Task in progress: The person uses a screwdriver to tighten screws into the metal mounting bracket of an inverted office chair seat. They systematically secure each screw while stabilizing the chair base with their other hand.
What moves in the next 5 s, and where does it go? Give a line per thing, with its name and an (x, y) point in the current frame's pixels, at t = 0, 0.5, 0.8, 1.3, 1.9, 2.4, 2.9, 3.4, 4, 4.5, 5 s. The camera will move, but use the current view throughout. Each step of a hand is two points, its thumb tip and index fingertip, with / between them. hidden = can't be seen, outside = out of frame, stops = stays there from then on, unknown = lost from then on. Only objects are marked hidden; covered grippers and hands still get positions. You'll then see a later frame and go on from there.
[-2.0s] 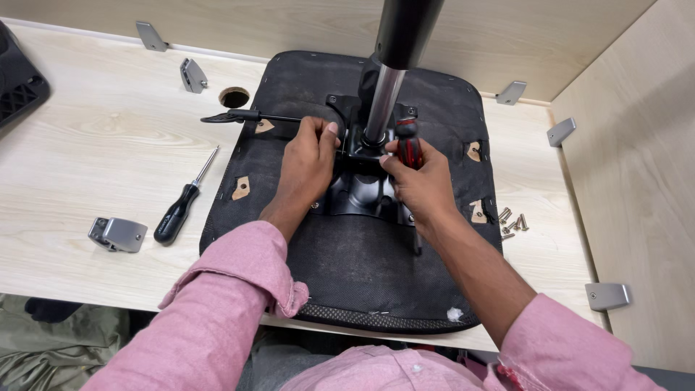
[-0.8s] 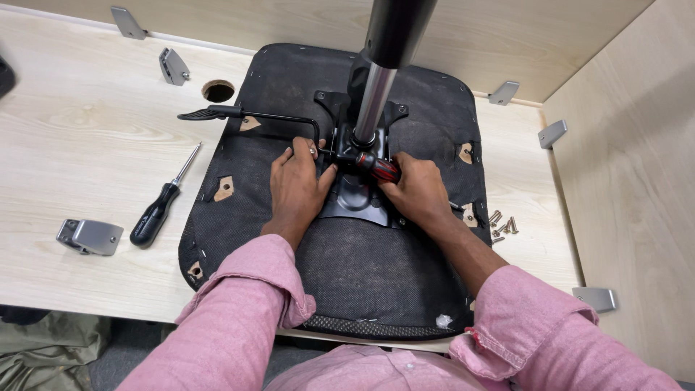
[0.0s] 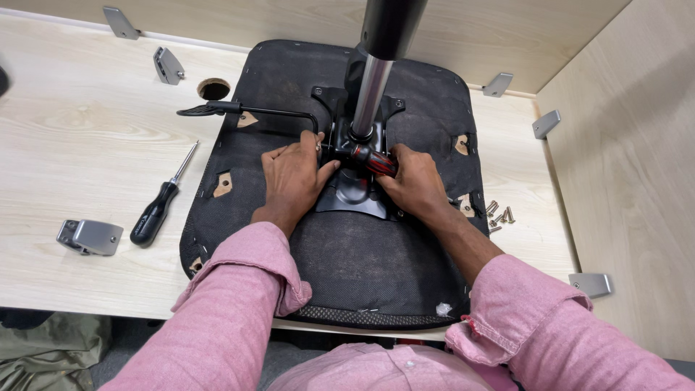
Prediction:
silver screw: (319, 144) (315, 144) (315, 142) hidden hidden (319, 88) stops
left hand: (337, 163)/(318, 140) (339, 168)/(314, 146) (340, 166)/(314, 144) (284, 90)/(288, 112) (329, 77)/(327, 76) (319, 89)/(319, 83) (319, 91)/(320, 84) (315, 88)/(318, 82) (320, 89)/(322, 83) (318, 86)/(323, 79) (313, 90)/(320, 85)
right hand: (383, 177)/(390, 159) (385, 180)/(392, 159) (385, 176)/(391, 158) (377, 180)/(394, 138) (379, 178)/(393, 140) (381, 178)/(394, 141) (382, 180)/(395, 142) (377, 180)/(394, 140) (375, 183)/(395, 142) (374, 180)/(395, 141) (373, 184)/(394, 147)

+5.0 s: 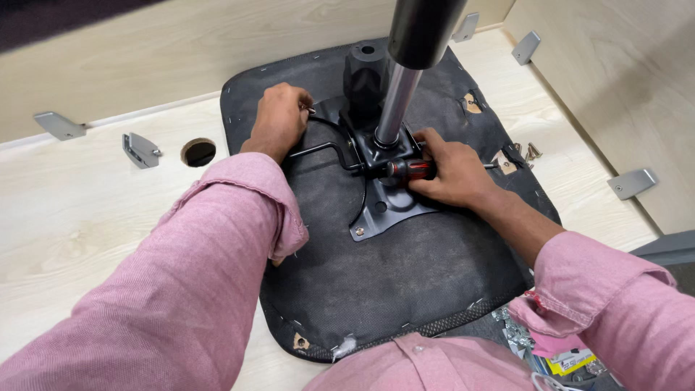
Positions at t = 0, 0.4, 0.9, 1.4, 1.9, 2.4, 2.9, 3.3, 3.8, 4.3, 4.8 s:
red and black screwdriver: (430, 168) (428, 168) (431, 168) (430, 171) (429, 176) (383, 161) (378, 198) (379, 197) (382, 198) (379, 201) (380, 207)
right hand: (415, 183)/(418, 138) (413, 185)/(419, 136) (416, 182)/(423, 140) (416, 182)/(423, 137) (409, 183)/(425, 146) (356, 164)/(377, 153) (354, 205)/(367, 189) (352, 201)/(364, 190) (356, 204)/(371, 195) (353, 208)/(364, 198) (355, 214)/(364, 206)

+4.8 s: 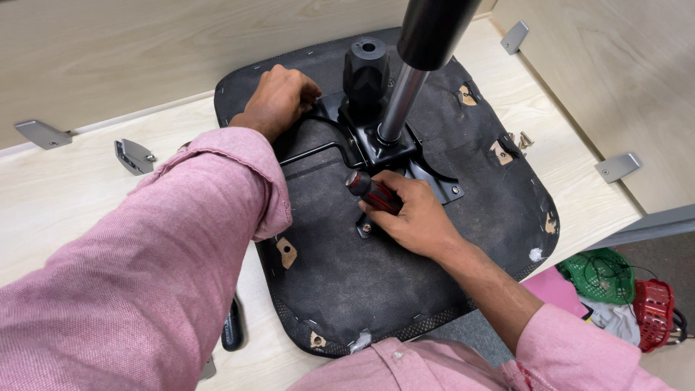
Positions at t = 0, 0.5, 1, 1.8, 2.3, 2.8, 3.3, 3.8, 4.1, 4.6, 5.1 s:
red and black screwdriver: (388, 200) (386, 203) (386, 205) (383, 209) (386, 208) (397, 175) (372, 145) (344, 146) (338, 122) (325, 25) (325, 30)
silver screw: (315, 102) (311, 103) hidden hidden hidden hidden (289, 107) (289, 107) (289, 107) (289, 107) (296, 102)
black chair base with column: (435, 26) (435, 26) (435, 26) (435, 26) (435, 26) outside outside outside outside outside outside
left hand: (306, 102)/(320, 89) (307, 102)/(321, 81) (315, 104)/(309, 93) (314, 100)/(312, 92) (313, 99)/(312, 52) (276, 15)/outside outside outside outside (286, 106)/(279, 77) (312, 130)/(289, 76)
right hand: (363, 208)/(371, 199) (360, 209)/(366, 202) (361, 212)/(365, 202) (360, 218)/(361, 203) (363, 218)/(363, 204) (368, 174)/(379, 166) (346, 125)/(349, 113) (334, 108)/(331, 71) (332, 87)/(329, 55) outside outside

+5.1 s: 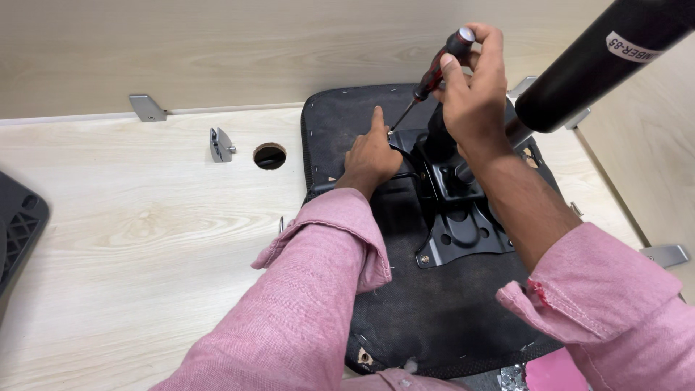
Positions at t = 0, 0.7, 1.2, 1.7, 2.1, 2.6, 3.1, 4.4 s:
red and black screwdriver: (430, 79) (416, 79) (407, 73) (405, 73) (404, 71) (412, 74) stops
left hand: (384, 158)/(372, 108) (385, 162)/(376, 112) (385, 167)/(384, 141) (391, 166)/(392, 145) (393, 165)/(393, 140) (388, 164)/(390, 144) (391, 169)/(393, 147) (392, 169)/(395, 152)
right hand: (447, 58)/(461, 32) (420, 59)/(425, 28) (404, 45)/(414, 18) (406, 45)/outside (406, 46)/(407, 15) (411, 42)/(426, 21) (406, 46)/(416, 32) (409, 48)/(415, 17)

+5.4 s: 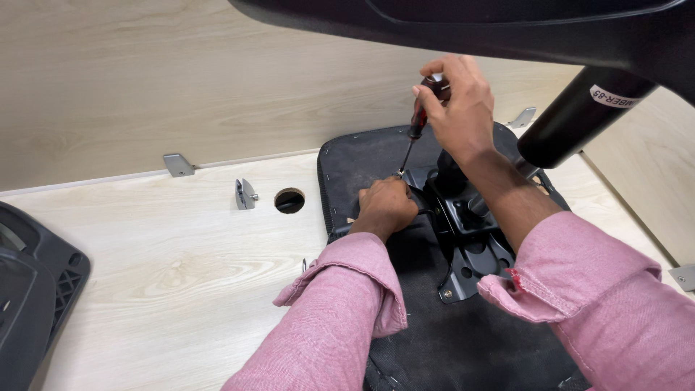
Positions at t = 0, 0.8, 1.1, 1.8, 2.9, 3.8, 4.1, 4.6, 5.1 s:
red and black screwdriver: (419, 118) (411, 123) (418, 125) (418, 123) (419, 123) (414, 121) (411, 124) stops
right hand: (418, 88)/(426, 76) (418, 92)/(414, 75) (414, 96)/(425, 86) (426, 93)/(425, 80) (422, 90)/(432, 83) (417, 94)/(423, 81) (410, 96)/(422, 85) (404, 94)/(410, 81) (409, 93)/(402, 77)

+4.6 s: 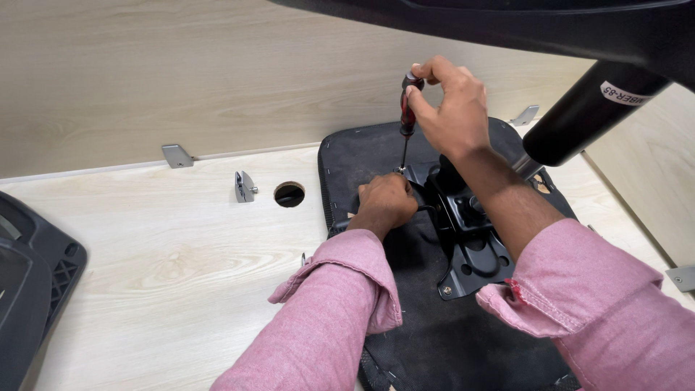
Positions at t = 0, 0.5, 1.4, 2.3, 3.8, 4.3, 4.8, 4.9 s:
red and black screwdriver: (408, 117) (409, 117) (418, 120) (428, 120) stops
right hand: (407, 85)/(414, 73) (413, 84)/(406, 68) (427, 88)/(422, 70) (434, 87)/(438, 76) (423, 92)/(428, 73) (425, 96)/(434, 73) (433, 88)/(442, 71) (433, 88)/(443, 74)

